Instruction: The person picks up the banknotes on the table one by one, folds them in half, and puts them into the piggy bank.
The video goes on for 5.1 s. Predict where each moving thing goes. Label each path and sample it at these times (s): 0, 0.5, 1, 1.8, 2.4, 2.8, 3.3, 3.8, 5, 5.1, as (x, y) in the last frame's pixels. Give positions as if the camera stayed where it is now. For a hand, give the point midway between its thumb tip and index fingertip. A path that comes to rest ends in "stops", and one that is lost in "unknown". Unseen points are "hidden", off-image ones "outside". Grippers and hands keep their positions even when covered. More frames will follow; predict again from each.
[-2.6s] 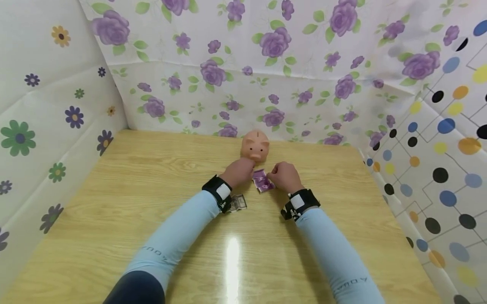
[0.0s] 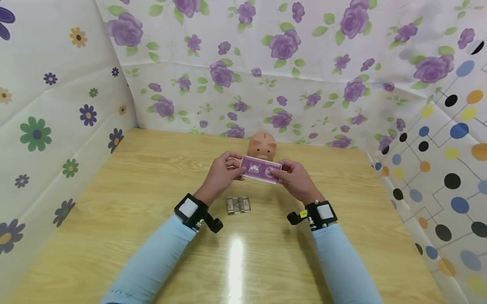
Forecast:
right hand: (267, 168) (270, 167) (276, 163) (276, 163) (277, 164) (276, 162) (276, 164) (274, 164) (268, 171) (265, 171)

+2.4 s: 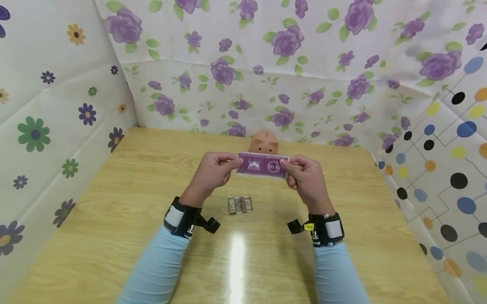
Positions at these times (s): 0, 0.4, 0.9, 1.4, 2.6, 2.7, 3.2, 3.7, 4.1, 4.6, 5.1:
purple banknote: (263, 165) (263, 163) (264, 166) (264, 163) (257, 174) (257, 177) (253, 182) (257, 171) (263, 160) stops
left hand: (240, 161) (240, 159) (244, 161) (244, 162) (245, 167) (245, 169) (247, 172) (246, 160) (243, 157) (253, 166) (252, 165)
right hand: (279, 164) (279, 161) (278, 164) (277, 163) (270, 171) (268, 171) (255, 176) (262, 164) (271, 156) (269, 157) (263, 162)

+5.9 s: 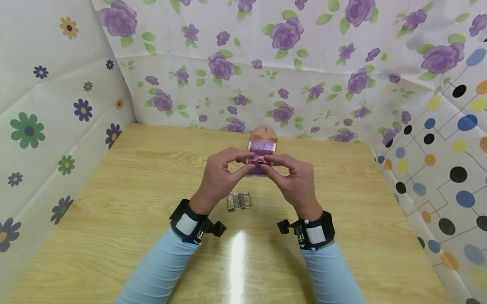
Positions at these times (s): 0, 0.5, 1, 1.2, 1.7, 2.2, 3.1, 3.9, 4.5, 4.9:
purple banknote: (261, 158) (260, 161) (259, 161) (260, 162) (260, 172) (260, 173) (259, 175) (259, 173) (258, 178) (259, 179)

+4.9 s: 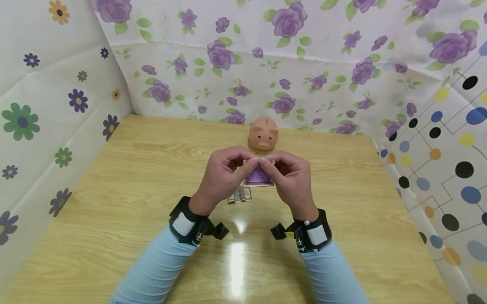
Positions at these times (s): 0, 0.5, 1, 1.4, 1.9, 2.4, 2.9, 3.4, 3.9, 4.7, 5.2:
purple banknote: (259, 174) (260, 173) (259, 169) (260, 170) (259, 173) (259, 166) (262, 156) (264, 155) (262, 164) (261, 173) (262, 171)
right hand: (258, 162) (261, 160) (264, 157) (262, 158) (260, 160) (266, 157) (265, 155) (260, 158) (267, 153) (261, 163) (265, 159)

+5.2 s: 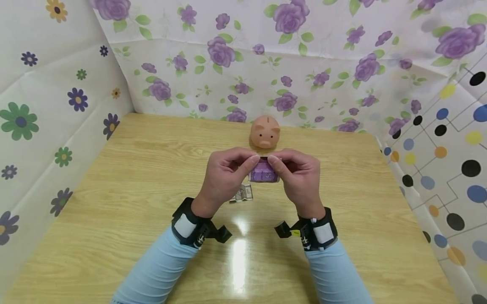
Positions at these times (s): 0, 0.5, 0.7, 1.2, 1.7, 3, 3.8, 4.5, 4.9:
purple banknote: (263, 171) (262, 168) (263, 170) (261, 172) (261, 172) (265, 154) (264, 170) stops

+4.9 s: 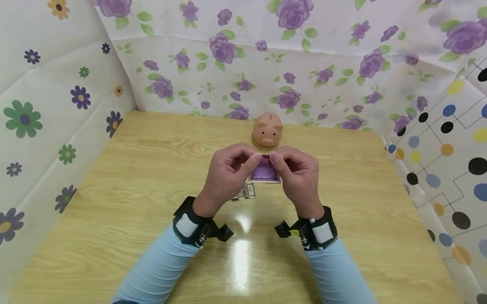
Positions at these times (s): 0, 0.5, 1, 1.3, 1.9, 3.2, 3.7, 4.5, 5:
purple banknote: (265, 170) (265, 169) (263, 172) (264, 173) (264, 170) (266, 150) (267, 153) (265, 165) (264, 164)
left hand: (257, 159) (255, 158) (257, 161) (259, 163) (258, 160) (248, 150) (249, 151) (248, 160) (252, 158)
right hand: (266, 159) (269, 157) (264, 161) (263, 163) (264, 161) (276, 151) (277, 152) (278, 161) (272, 162)

